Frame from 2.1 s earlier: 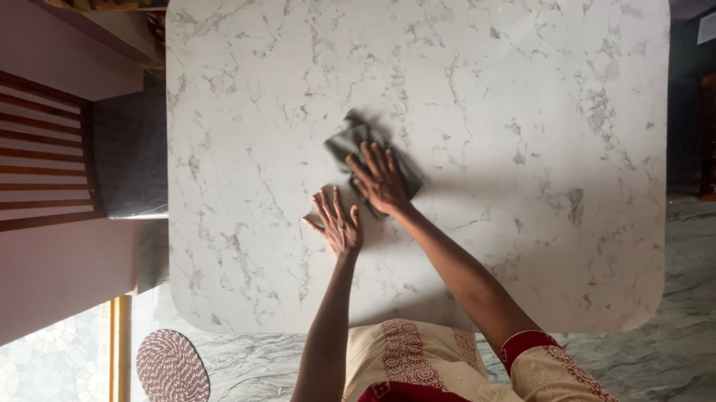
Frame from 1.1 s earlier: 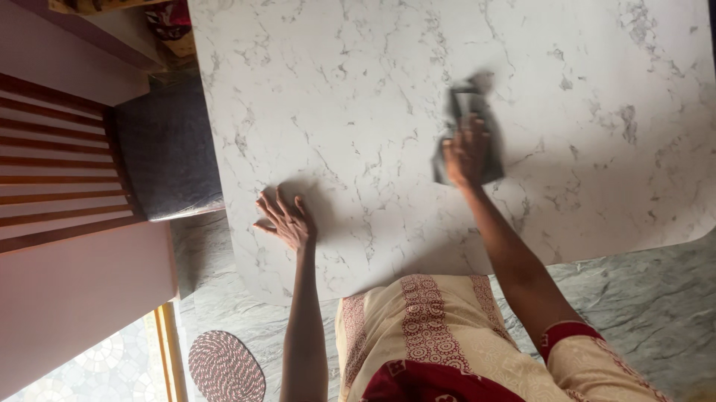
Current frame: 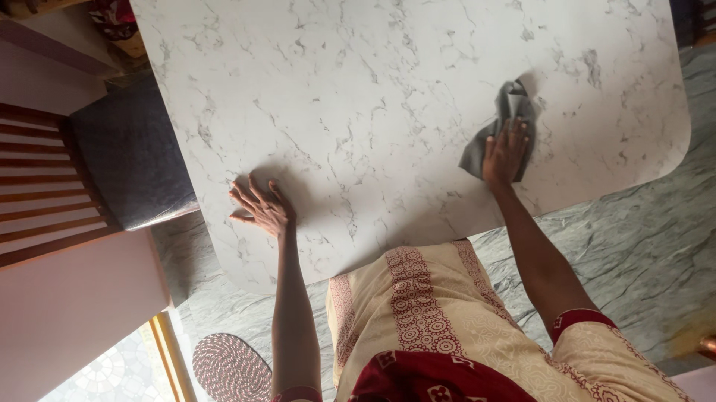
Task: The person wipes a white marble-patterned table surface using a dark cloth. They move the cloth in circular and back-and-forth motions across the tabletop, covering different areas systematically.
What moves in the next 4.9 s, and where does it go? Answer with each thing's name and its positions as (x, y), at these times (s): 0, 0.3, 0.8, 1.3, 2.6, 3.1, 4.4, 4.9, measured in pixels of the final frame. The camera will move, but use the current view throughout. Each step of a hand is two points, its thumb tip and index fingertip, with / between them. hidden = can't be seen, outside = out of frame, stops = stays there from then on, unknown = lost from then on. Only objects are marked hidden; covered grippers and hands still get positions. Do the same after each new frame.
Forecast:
dark grey cloth: (503, 136) (409, 150) (359, 162) (460, 165) (420, 158) (321, 112) (447, 110) (461, 59)
left hand: (268, 180)/(249, 176) (267, 178)/(249, 175) (390, 165)/(379, 149) (482, 196)/(485, 165) (448, 191)/(449, 162) (345, 145)/(339, 114) (466, 155)/(476, 125) (469, 93)/(479, 72)
right hand: (485, 136)/(505, 115) (389, 165)/(397, 137) (472, 145)/(487, 124) (510, 158)/(528, 140) (512, 156)/(531, 136) (470, 148)/(493, 125) (470, 155)/(499, 130) (467, 153)/(492, 127)

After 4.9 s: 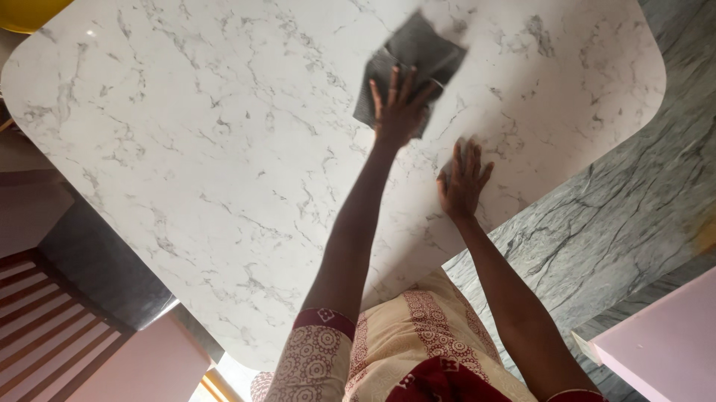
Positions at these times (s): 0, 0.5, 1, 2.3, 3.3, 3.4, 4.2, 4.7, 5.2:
dark grey cloth: (408, 76) (256, 62) (199, 162) (255, 293) (380, 227) (368, 239) (431, 199) (341, 258) (409, 210)
left hand: (427, 109)/(432, 84) (291, 83)/(274, 58) (235, 159)/(213, 145) (290, 283)/(261, 282) (317, 280)/(303, 273) (292, 297)/(274, 293) (281, 295)/(257, 289) stops
right hand: (441, 174)/(459, 144) (445, 175)/(464, 144) (452, 172)/(472, 144) (445, 171)/(466, 145) (374, 249)/(364, 222) (357, 268)/(343, 242) (419, 207)/(424, 184) (331, 278)/(319, 257) (399, 222)/(399, 199)

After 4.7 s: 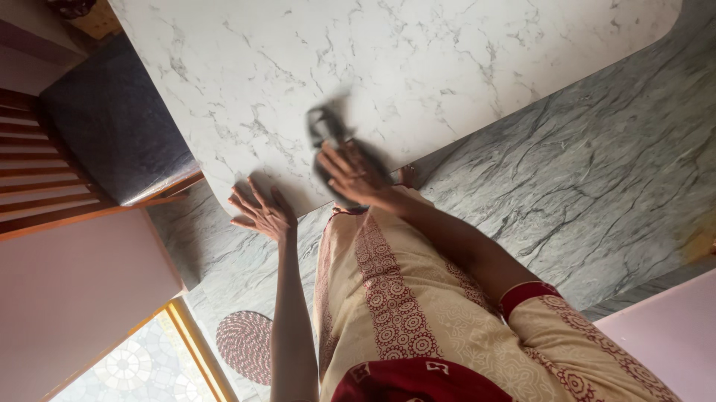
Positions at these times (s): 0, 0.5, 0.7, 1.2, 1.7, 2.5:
dark grey cloth: (345, 156) (423, 115) (452, 101) (357, 141) (546, 67) (422, 71)
left hand: (271, 187)/(246, 178) (271, 185)/(246, 175) (271, 184)/(246, 174) (346, 145)/(326, 127) (358, 142)/(338, 123) (365, 156)/(346, 138)
right hand: (330, 178)/(321, 152) (409, 128)/(415, 100) (431, 109)/(446, 82) (347, 167)/(339, 138) (529, 77)/(552, 52) (415, 88)/(412, 58)

